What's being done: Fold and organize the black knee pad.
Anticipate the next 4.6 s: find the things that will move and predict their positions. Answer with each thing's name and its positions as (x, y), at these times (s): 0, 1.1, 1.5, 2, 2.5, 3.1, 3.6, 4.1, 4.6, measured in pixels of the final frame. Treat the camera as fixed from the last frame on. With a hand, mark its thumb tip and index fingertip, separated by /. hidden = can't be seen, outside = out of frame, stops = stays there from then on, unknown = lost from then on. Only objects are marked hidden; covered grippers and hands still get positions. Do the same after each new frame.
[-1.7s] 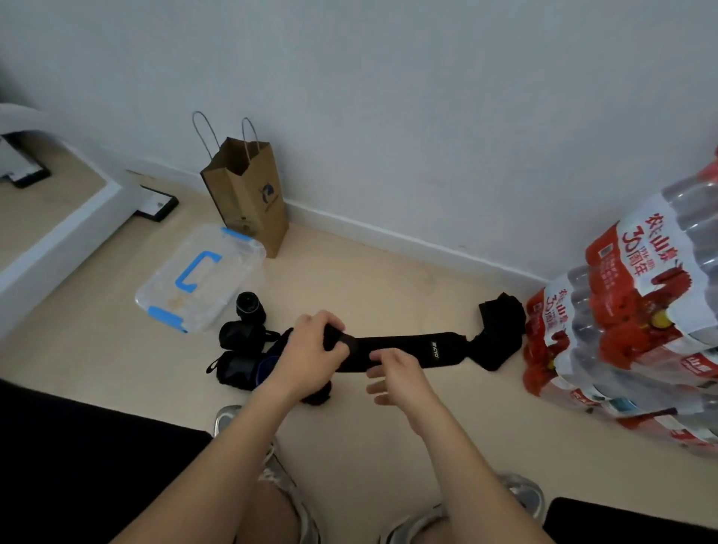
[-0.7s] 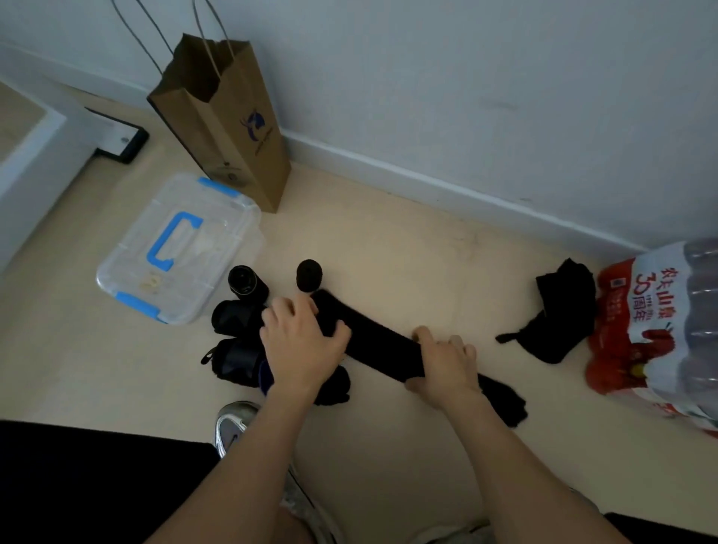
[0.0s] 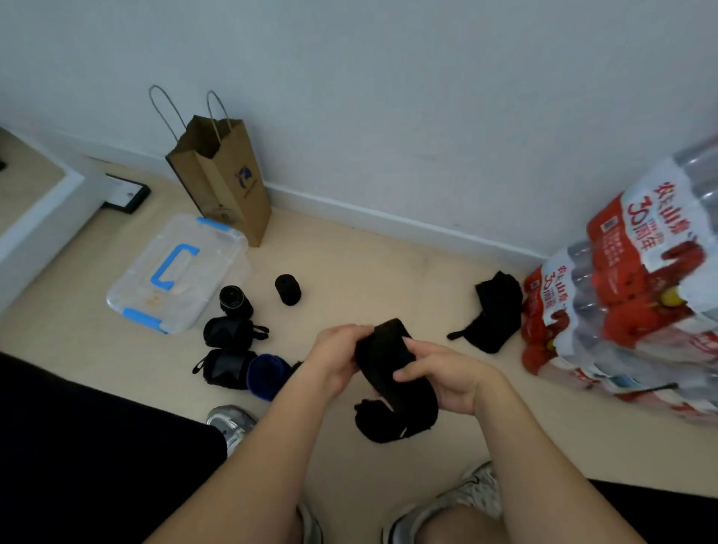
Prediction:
black knee wrap strap: (395, 379) (482, 381) (477, 451) (465, 422) (457, 405) (443, 349) (448, 331) (465, 361) (444, 426)
black knee wrap strap: (494, 313) (494, 313) (494, 313) (494, 313) (494, 313) (494, 313) (490, 306) (477, 302) (489, 356)
left hand: (371, 328)/(373, 336) (437, 366)/(432, 349) (425, 337)/(432, 343) (425, 344)/(433, 343) (422, 362)/(404, 338) (388, 333)/(397, 343) (393, 326)/(403, 334) (419, 320)/(433, 306) (423, 257)/(438, 275)
right hand: (397, 384)/(374, 355) (478, 263)/(464, 254) (474, 288)/(448, 294) (424, 338)/(416, 325) (418, 324)/(424, 326) (489, 356)/(489, 342) (471, 332)/(510, 313) (483, 285)/(481, 288) (509, 376)/(465, 348)

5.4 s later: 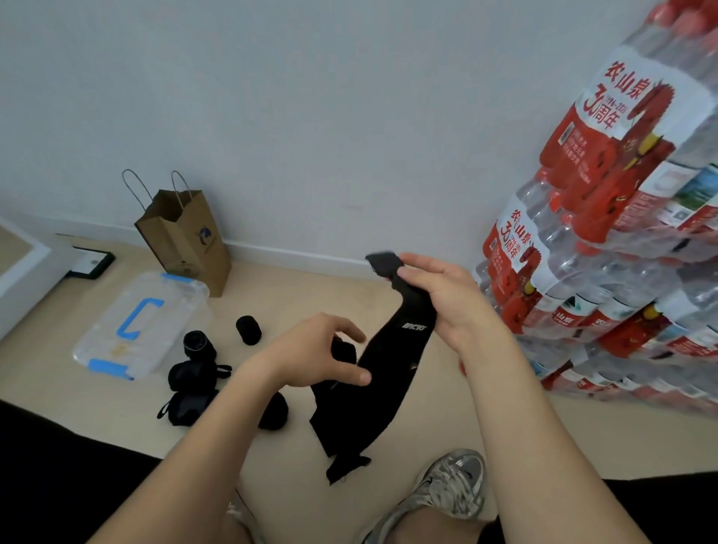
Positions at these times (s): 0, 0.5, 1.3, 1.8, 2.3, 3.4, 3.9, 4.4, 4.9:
black knee wrap strap: (335, 376) (339, 368) (321, 359) (334, 327) (321, 321) (315, 350) (332, 357) (328, 368) (347, 414)
black knee wrap strap: (387, 370) (402, 386) (365, 359) (371, 405) (350, 375) (345, 363) (363, 380) (398, 338) (405, 302)
left hand: (368, 376)/(362, 347) (341, 333)/(340, 314) (341, 376)/(345, 374) (334, 312)/(340, 308) (323, 309)/(334, 311) (331, 304)/(347, 294) (344, 331)/(372, 307) (317, 335)/(334, 348) (350, 364)/(361, 365)
right hand: (398, 275)/(393, 260) (374, 355)/(377, 352) (372, 291)/(366, 293) (357, 366)/(357, 363) (352, 321)/(354, 316) (347, 307)/(353, 310) (358, 300)/(358, 319) (397, 293)/(374, 287) (425, 251)/(420, 252)

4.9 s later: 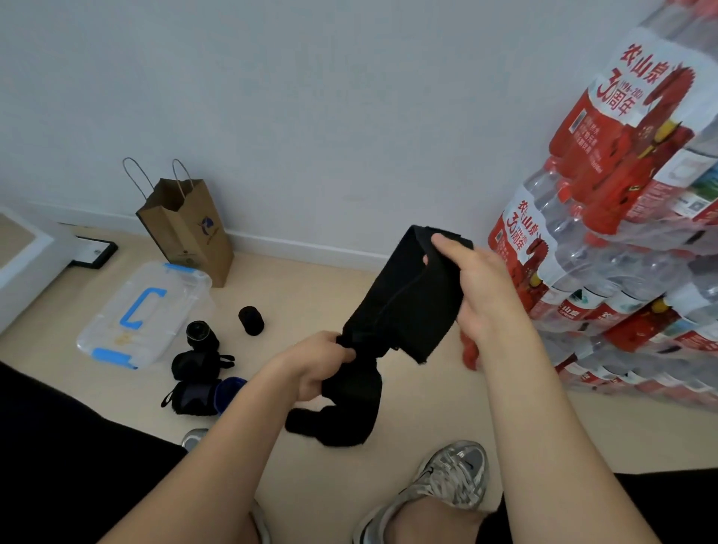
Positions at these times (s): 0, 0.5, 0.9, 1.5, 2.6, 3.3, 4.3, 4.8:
black knee wrap strap: (350, 406) (354, 442) (348, 431) (339, 384) stops
black knee wrap strap: (409, 294) (390, 314) (376, 312) (368, 316) (356, 296) (355, 289) (344, 294) (348, 282)
left hand: (353, 355)/(364, 356) (339, 362)/(335, 365) (338, 398)/(339, 401) (337, 377)/(333, 381) (348, 238)/(355, 240) (356, 232)/(344, 230) (342, 236)/(354, 235) (345, 211)/(349, 222)
right hand: (430, 241)/(425, 243) (397, 275)/(394, 274) (381, 272)/(375, 270) (368, 283)/(379, 280) (370, 238)/(372, 233) (369, 239)/(373, 234) (360, 235)/(362, 235) (351, 215)/(368, 191)

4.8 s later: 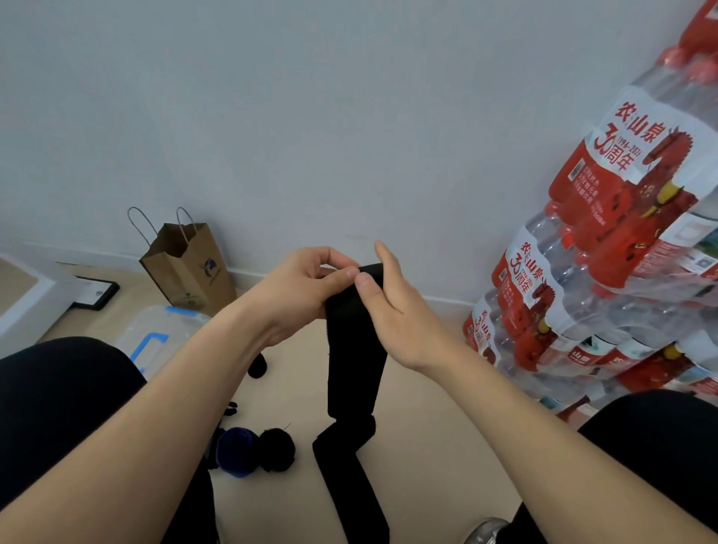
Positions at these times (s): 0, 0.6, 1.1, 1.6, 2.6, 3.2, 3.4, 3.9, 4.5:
black knee wrap strap: (352, 488) (352, 488) (352, 488) (352, 488) (357, 471) (349, 453) (342, 444) (347, 418) (356, 388)
black knee wrap strap: (355, 342) (352, 332) (356, 333) (351, 328) (354, 323) (350, 308) (354, 301) (358, 290) (362, 272)
left hand: (351, 271)/(355, 280) (348, 277)/(351, 273) (352, 280)/(350, 277) (345, 272)/(357, 252) (351, 261)/(355, 277) (346, 267)/(351, 261) (349, 271)/(349, 255) (352, 275)/(348, 249) (350, 260)/(359, 260)
right hand: (357, 276)/(372, 247) (365, 280)/(360, 261) (370, 293)/(361, 272) (366, 261)/(365, 276) (360, 282)/(357, 261) (363, 258)/(355, 268) (368, 262)/(357, 266) (375, 253)/(362, 253) (367, 267)/(373, 246)

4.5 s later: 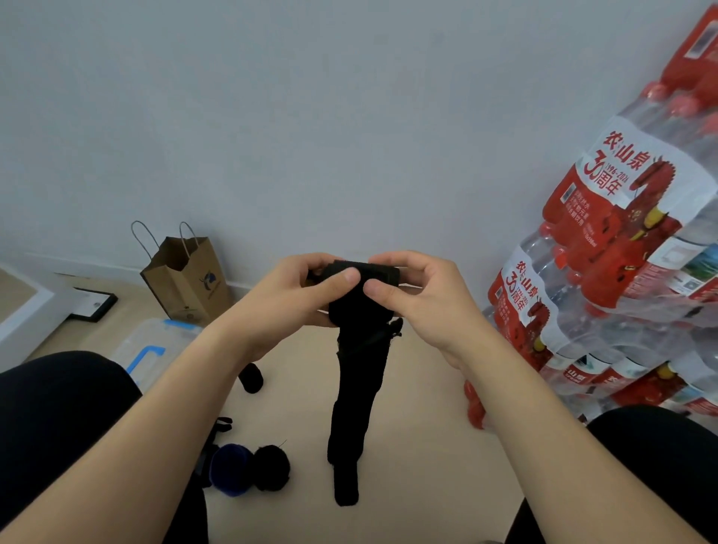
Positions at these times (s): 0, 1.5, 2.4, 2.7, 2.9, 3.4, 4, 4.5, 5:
black knee wrap strap: (356, 404) (350, 383) (358, 353) (358, 332) (363, 344) (358, 333) (362, 343) (343, 343) (355, 324)
black knee wrap strap: (361, 289) (350, 266) (358, 262) hidden hidden hidden hidden hidden hidden
left hand: (350, 277)/(359, 277) (336, 255)/(348, 256) (355, 262)/(355, 253) (361, 283)/(352, 249) (363, 285)/(354, 250) (354, 276)/(361, 260) (355, 261)/(367, 271) (344, 275)/(362, 265) (354, 279)/(369, 261)
right hand: (366, 285)/(372, 263) (366, 289)/(376, 290) (362, 280)/(368, 247) (368, 258)/(358, 260) (374, 264)/(361, 262) (366, 264)/(365, 262) (368, 270)/(365, 258) (385, 251)/(358, 278) (376, 261)/(368, 264)

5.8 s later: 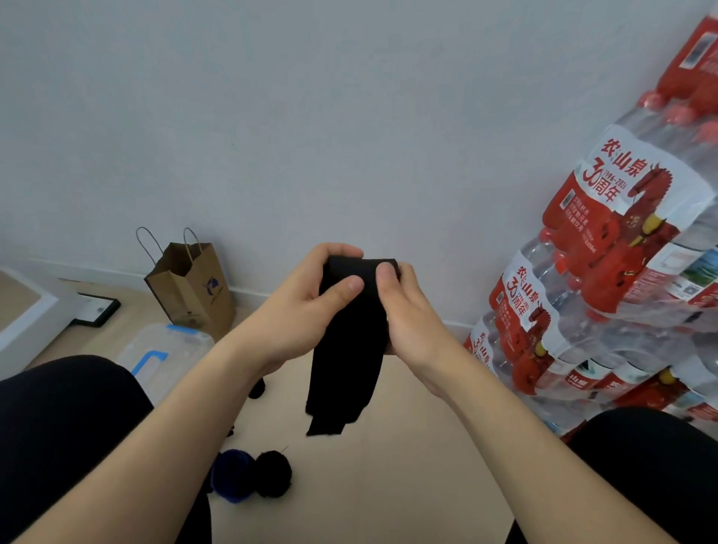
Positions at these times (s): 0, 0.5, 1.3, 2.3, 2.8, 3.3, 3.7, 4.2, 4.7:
black knee wrap strap: (352, 337) (356, 335) (372, 295) (370, 289) (373, 307) (379, 306) (324, 360) (290, 426) (270, 430)
left hand: (353, 281)/(360, 259) (363, 286)/(361, 261) (335, 299)/(378, 281) (374, 269)/(367, 278) (379, 308)/(377, 290) (372, 296)/(362, 305) (319, 314)/(320, 326) (276, 386)/(285, 389) (163, 447)/(153, 445)
right hand: (379, 259)/(369, 270) (379, 256)/(372, 267) (413, 302)/(374, 266) (374, 264)/(369, 273) (378, 284)/(353, 293) (388, 271)/(393, 276) (327, 309)/(302, 351) (286, 454)/(285, 404) (277, 448)/(280, 416)

